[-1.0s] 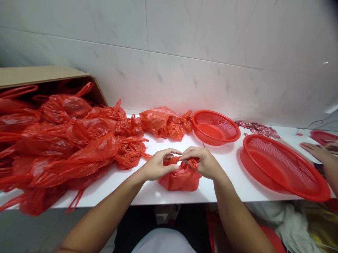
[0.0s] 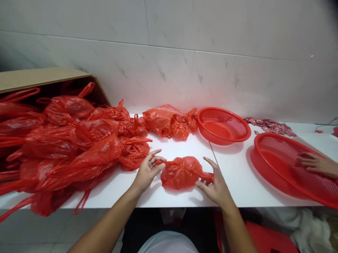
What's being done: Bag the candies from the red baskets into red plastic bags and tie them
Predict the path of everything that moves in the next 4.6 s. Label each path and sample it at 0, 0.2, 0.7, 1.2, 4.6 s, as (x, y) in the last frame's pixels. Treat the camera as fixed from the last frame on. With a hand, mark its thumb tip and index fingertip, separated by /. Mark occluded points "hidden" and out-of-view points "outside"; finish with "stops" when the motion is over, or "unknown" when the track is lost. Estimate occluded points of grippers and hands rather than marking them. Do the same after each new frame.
red plastic bag: (181, 174) (178, 168) (180, 171) (63, 98) hidden
red plastic bag: (180, 129) (180, 129) (180, 129) (180, 129) (189, 172)
left hand: (166, 165)/(162, 152) (180, 189)/(176, 157) (167, 180)/(176, 170) (89, 114)/(57, 101) (178, 187)/(179, 182)
right hand: (197, 181)/(200, 165) (183, 178)/(184, 164) (185, 183)/(189, 166) (188, 176)/(189, 165) (224, 205)/(228, 219)

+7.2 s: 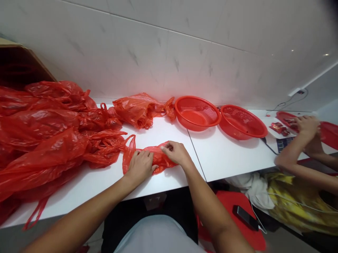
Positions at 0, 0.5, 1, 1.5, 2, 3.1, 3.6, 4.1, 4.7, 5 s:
red plastic bag: (152, 158) (166, 153) (171, 156) (177, 155) (168, 161) (156, 162) (157, 165) (152, 164) (151, 166) (152, 167)
large red basket: (242, 122) (242, 122) (244, 123) (251, 126) (191, 109) (164, 108) (158, 107) (222, 108) (257, 146) (231, 145)
handful of wrapped candies: hidden hidden (244, 134) (243, 140) (180, 128) (172, 125) (153, 157) (150, 158) stops
left hand: (155, 164)/(152, 161) (163, 163)/(153, 164) (163, 161)/(162, 158) (168, 156)/(166, 144) (157, 165)/(156, 150) (128, 141)/(128, 152) (137, 141)/(135, 153) (133, 148)/(129, 159) (126, 158)/(127, 159) (130, 158)/(132, 158)
right hand: (161, 151)/(163, 150) (185, 140)/(187, 146) (252, 131)/(248, 132) (241, 155)/(240, 153) (191, 145)/(191, 144) (184, 146)/(187, 151) (188, 140)/(187, 144) (227, 148)/(219, 146) (248, 151)/(238, 150) (182, 148)/(184, 148)

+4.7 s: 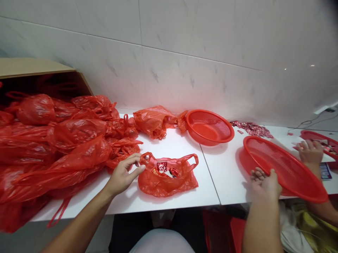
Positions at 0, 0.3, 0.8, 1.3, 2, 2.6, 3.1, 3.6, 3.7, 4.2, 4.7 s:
red plastic bag: (167, 176) (167, 178) (172, 162) (174, 180) (172, 186) (166, 187) (167, 177) (162, 183) (159, 185) (125, 158) (90, 132)
large red basket: (283, 169) (260, 163) stops
left hand: (145, 165)/(145, 167) (149, 166)/(150, 166) (165, 155)/(164, 155) (167, 162)/(168, 165) (168, 179)/(174, 167) (168, 173)/(173, 171) (151, 163)/(153, 168) (168, 199)/(158, 159) (163, 192)/(161, 170) (119, 158)/(118, 154) (112, 142)/(85, 133)
right hand: (271, 173)/(258, 170) (197, 161)/(198, 161) (174, 168)/(173, 141) (172, 152)/(167, 169) (174, 176)/(172, 178) (174, 172)/(169, 173) (191, 174)/(189, 180) (165, 173)/(170, 182) (160, 179)/(166, 187) (186, 168)/(183, 167) (187, 172)/(185, 174)

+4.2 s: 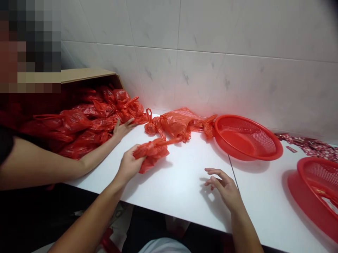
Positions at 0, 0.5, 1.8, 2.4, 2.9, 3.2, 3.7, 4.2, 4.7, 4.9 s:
red plastic bag: (152, 153) (127, 125) hidden hidden hidden hidden hidden hidden hidden hidden
red plastic bag: hidden hidden (201, 159) (211, 151) (221, 178) (210, 193) (192, 185) (188, 178) (191, 180) (195, 178)
bunch of empty red plastic bags: (181, 123) (181, 123) (191, 141) (187, 137) (190, 127) (193, 133) (190, 126) (188, 129) stops
left hand: (147, 152)/(146, 148) (142, 136)/(124, 126) (183, 164)/(193, 161) (185, 155)/(184, 143) (181, 138)/(181, 130) (179, 148)/(181, 139) (179, 137)/(182, 127) (206, 190)/(213, 185) (180, 166)/(179, 159) (175, 161)/(178, 148)
right hand: (211, 176)/(207, 175) (211, 181)/(207, 182) (198, 169)/(205, 152) (228, 158)/(224, 157) (269, 184)/(262, 181) (238, 194)/(229, 185) (221, 200)/(213, 193) (222, 203)/(216, 200) (222, 208)/(225, 211) (223, 203)/(226, 216)

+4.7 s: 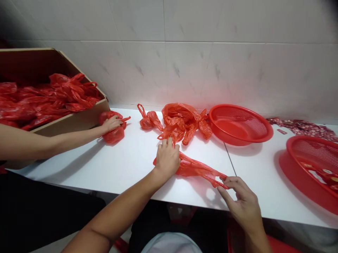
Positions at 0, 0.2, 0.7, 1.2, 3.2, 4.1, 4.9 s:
red plastic bag: (189, 167) (193, 165) (197, 166) (197, 157) (200, 176) (191, 167) (186, 161)
large red basket: (315, 172) (315, 172) (315, 172) (315, 172) (316, 191) (235, 124) (215, 134)
handful of wrapped candies: (321, 175) (321, 175) (321, 175) (321, 175) (298, 174) (214, 144) (197, 153)
left hand: (178, 156)/(177, 150) (173, 152)/(175, 139) (174, 158)/(178, 149) (184, 161)/(186, 165) (190, 182)/(191, 167) (183, 163)/(182, 153) (185, 161)/(188, 140)
right hand: (220, 188)/(223, 190) (220, 183)/(224, 195) (228, 167)/(237, 179) (226, 174)/(233, 189) (308, 230)/(305, 218) (222, 165)/(222, 162) (219, 166)/(223, 161)

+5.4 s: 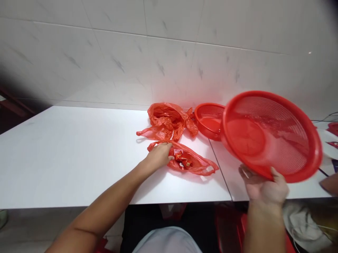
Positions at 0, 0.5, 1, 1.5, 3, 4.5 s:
red plastic bag: (185, 160) (183, 158) (186, 157) (192, 174) (175, 179) (88, 129)
large red basket: (271, 137) (308, 170) (314, 171) stops
left hand: (172, 158)/(173, 150) (166, 151)/(158, 140) (165, 142)/(159, 148) (191, 153)/(197, 152) (178, 154)/(180, 166) unknown
right hand: (268, 168)/(258, 163) (298, 182)/(281, 174) (217, 159)/(219, 164) (187, 174)/(189, 145) (182, 161)/(179, 167) (195, 165)/(195, 168)

